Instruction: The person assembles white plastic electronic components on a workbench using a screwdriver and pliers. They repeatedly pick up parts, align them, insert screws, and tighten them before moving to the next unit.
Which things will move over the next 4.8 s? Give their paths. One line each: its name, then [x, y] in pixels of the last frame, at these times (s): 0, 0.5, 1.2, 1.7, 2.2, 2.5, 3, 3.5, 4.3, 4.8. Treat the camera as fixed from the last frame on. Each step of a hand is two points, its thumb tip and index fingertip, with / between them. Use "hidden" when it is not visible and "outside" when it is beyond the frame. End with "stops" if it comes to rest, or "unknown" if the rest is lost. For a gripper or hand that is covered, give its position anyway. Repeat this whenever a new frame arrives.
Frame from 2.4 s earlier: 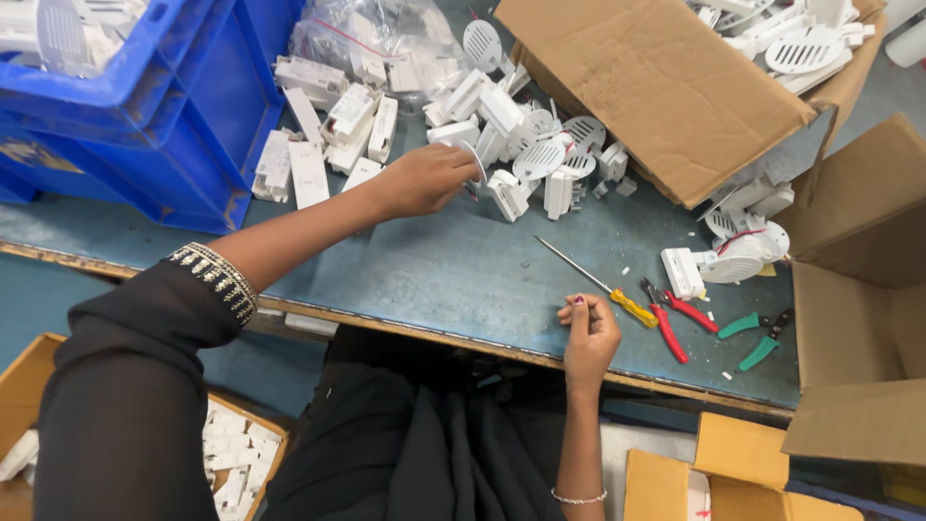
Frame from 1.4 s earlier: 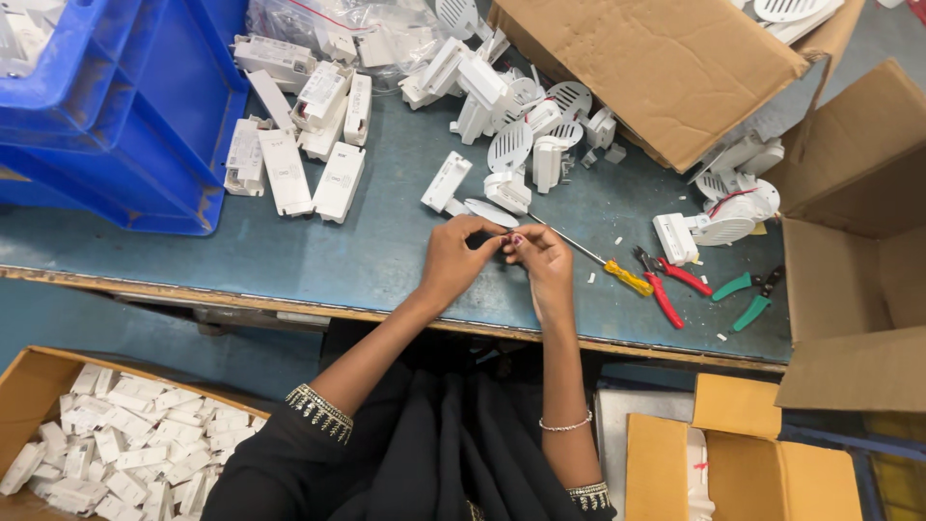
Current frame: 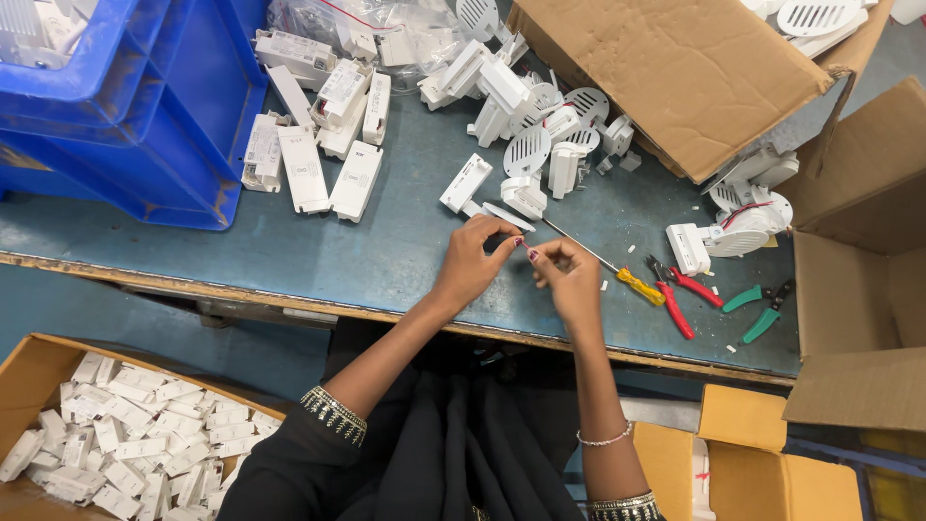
white rectangular LED driver: [356, 181] [356, 181] [356, 181] [356, 181] [356, 181] [356, 181] [356, 181] [356, 181] [349, 185] [609, 259]
right hand: [532, 253]/[532, 256] [556, 252]/[561, 244] [538, 251]/[529, 255] [528, 253]/[533, 242] [532, 249]/[525, 251] [528, 261]/[538, 238] [528, 247]/[523, 252] [523, 246]/[529, 242] [363, 214]/[323, 191] [639, 284]/[660, 244]

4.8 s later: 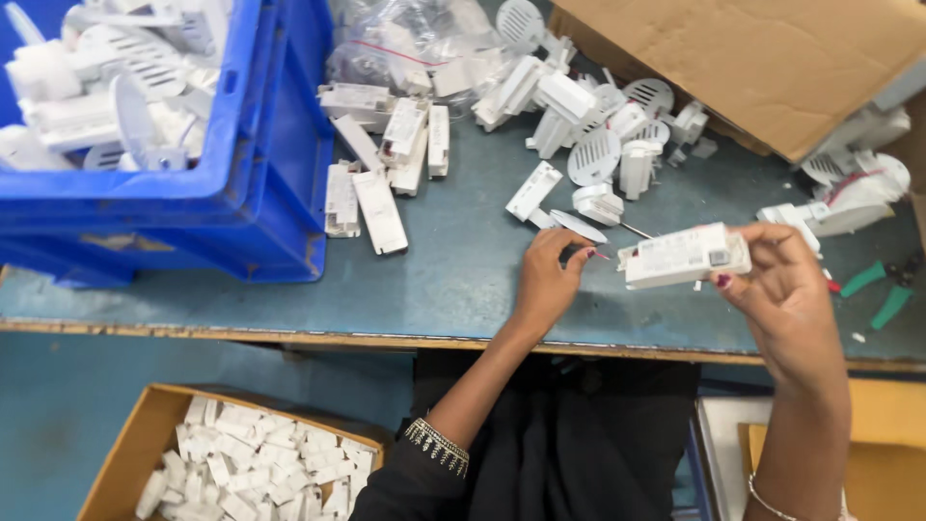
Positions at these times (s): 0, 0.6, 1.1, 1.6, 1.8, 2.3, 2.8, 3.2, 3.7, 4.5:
white track adapter with round vented plate: [548, 207] [551, 207] [542, 213] [544, 200] [543, 205] [534, 216] [534, 211] [547, 226] [536, 241] [541, 246]
white rectangular LED driver: [683, 256] [630, 282] [630, 282] [638, 276] [640, 278] [648, 278] [626, 299] stops
yellow-handled screwdriver: [638, 233] [638, 233] [638, 233] [638, 233] [638, 233] [638, 233] [638, 233] [638, 233] [862, 258] [675, 250]
left hand: [589, 249]/[585, 243] [590, 252]/[586, 247] [580, 256]/[576, 251] [586, 246]/[580, 241] [588, 253]/[584, 245] [587, 264]/[583, 251] [575, 263]/[575, 255] [578, 279]/[583, 273] [581, 287]/[578, 277] [582, 296]/[582, 283]
right hand: [717, 278]/[737, 234] [761, 366]/[759, 333] [777, 396]/[751, 364] [678, 313]/[626, 292] [683, 305]/[630, 282] [682, 297]/[635, 269] [630, 321]/[619, 278] [739, 312]/[749, 290] outside [867, 269]/[798, 308]

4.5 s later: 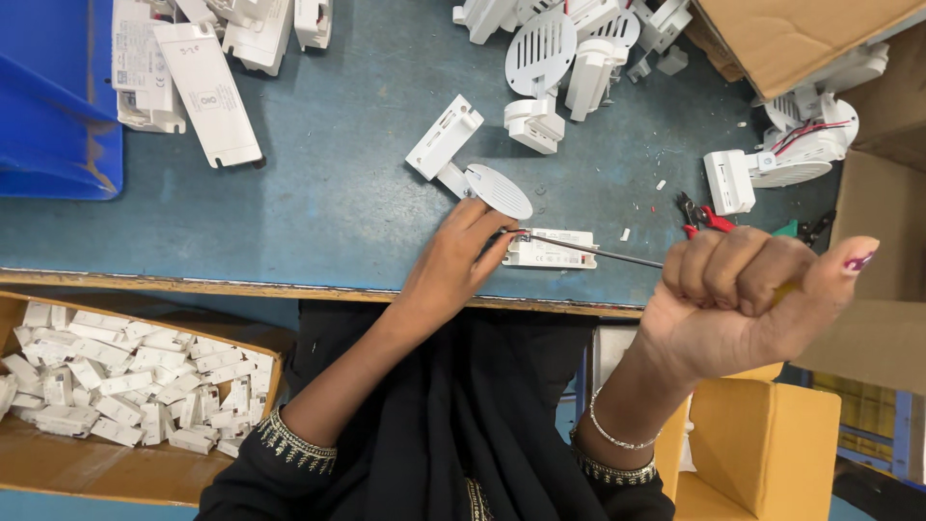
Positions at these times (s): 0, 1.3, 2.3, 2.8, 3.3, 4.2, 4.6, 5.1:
white track adapter with round vented plate: [462, 161] [466, 153] [470, 147] [468, 145] [469, 141] [471, 149] [471, 161] [473, 164]
yellow-handled screwdriver: [658, 265] [603, 288] [643, 357] [648, 360] [666, 376] [696, 403] [651, 337] [612, 292]
right hand: [864, 271]/[769, 314] [789, 217]/[732, 287] stops

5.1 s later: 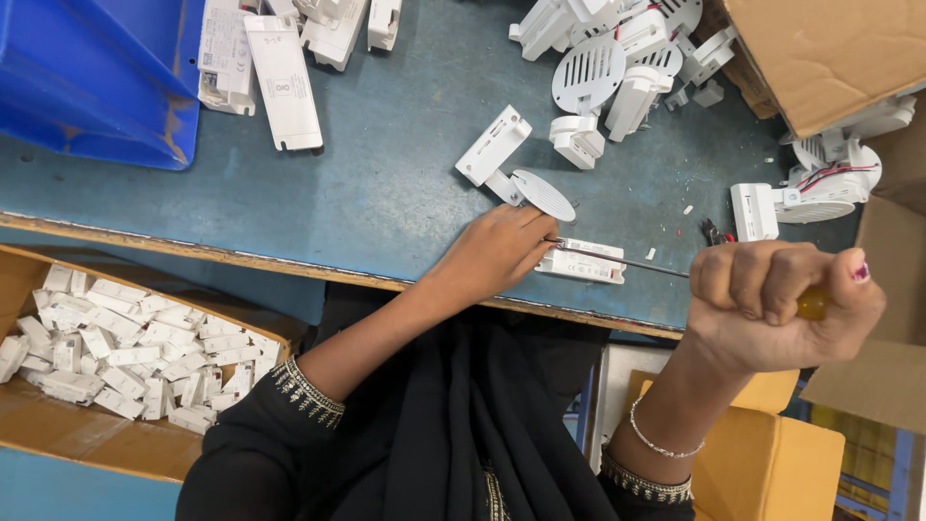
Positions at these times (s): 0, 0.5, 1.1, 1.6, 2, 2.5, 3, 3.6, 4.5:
white track adapter with round vented plate: [509, 166] [515, 169] [510, 172] [509, 168] [507, 164] [519, 154] [518, 159] [539, 153] [539, 153]
yellow-handled screwdriver: [680, 274] [668, 260] [670, 262] [667, 262] [667, 262] [667, 260] [730, 249] [678, 185] [668, 198]
left hand: [549, 249]/[549, 235] [545, 250]/[559, 234] [540, 260]/[553, 241] [530, 253]/[548, 240] [537, 248]/[549, 240] [546, 244]/[538, 248] [538, 249]/[551, 235] [506, 24]/outside [527, 243]/[553, 209]
right hand: [863, 260]/[788, 315] [819, 235]/[782, 291] [822, 242]/[785, 292] [820, 244]/[782, 295] [820, 240]/[782, 292] [815, 232]/[770, 289] [877, 275]/[803, 292] [692, 204]/[708, 191] [639, 219]/[656, 201]

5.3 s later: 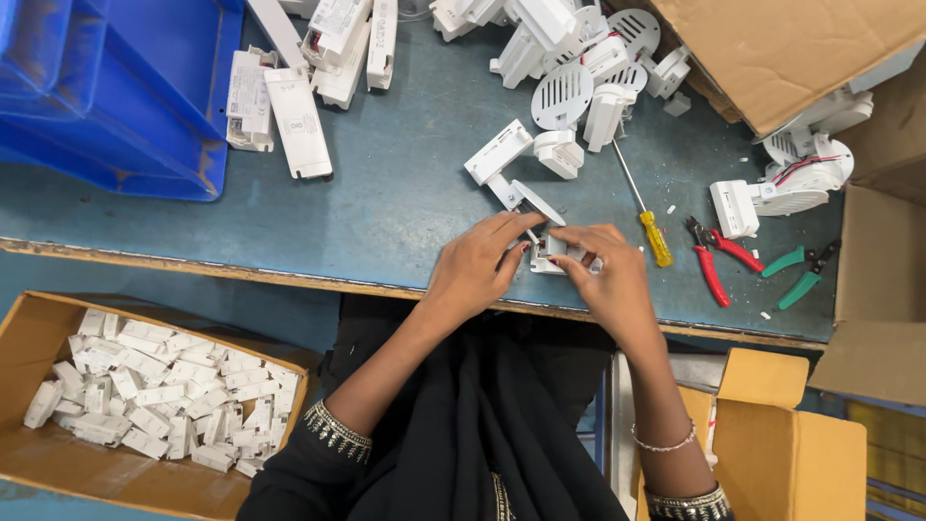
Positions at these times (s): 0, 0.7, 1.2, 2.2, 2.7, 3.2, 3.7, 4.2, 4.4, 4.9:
white track adapter with round vented plate: [511, 169] [498, 180] [494, 191] [501, 209] [499, 209] [498, 201] [492, 207] hidden hidden hidden
white rectangular LED driver: [567, 256] [567, 254] [566, 255] [578, 269] [577, 269] [578, 264] [601, 271] hidden hidden hidden
small white terminal cover: [556, 247] [555, 247] [556, 251] [564, 266] [564, 266] [565, 260] [558, 255] hidden hidden hidden
left hand: [524, 245]/[538, 213] [528, 259]/[527, 232] [528, 254]/[524, 242] [549, 276]/[554, 242] [552, 278]/[549, 249] [558, 271]/[552, 246] [554, 260]/[553, 236] [304, 16]/[312, 14] outside outside
right hand: [551, 261]/[553, 228] [554, 260]/[553, 232] [552, 260]/[551, 237] [559, 286]/[572, 259] [559, 284]/[571, 259] [554, 275]/[570, 250] [669, 280]/[660, 264] [634, 270]/[617, 270] stops

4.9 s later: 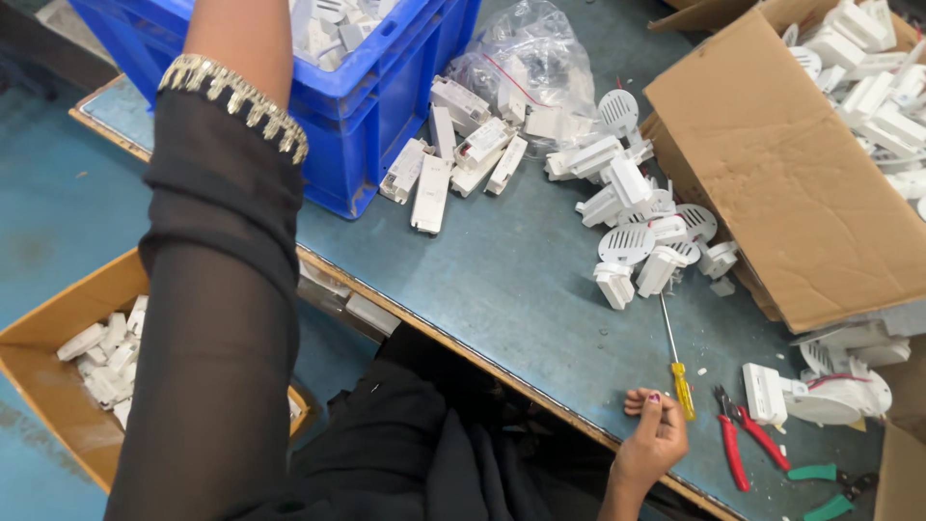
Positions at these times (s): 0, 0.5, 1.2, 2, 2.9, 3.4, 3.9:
white track adapter with round vented plate: [619, 268] [619, 268] [523, 285] [527, 280] [533, 280] stops
left hand: [494, 95]/[486, 85] [600, 311]/[609, 258] [505, 280]/[526, 264] [553, 328]/[561, 314] [570, 328]/[568, 320] stops
right hand: [655, 396]/[642, 393] [642, 383]/[630, 381] [628, 363]/[625, 359] [569, 334]/[570, 330] [584, 333]/[584, 322] [586, 337]/[595, 322] [581, 338]/[578, 331]

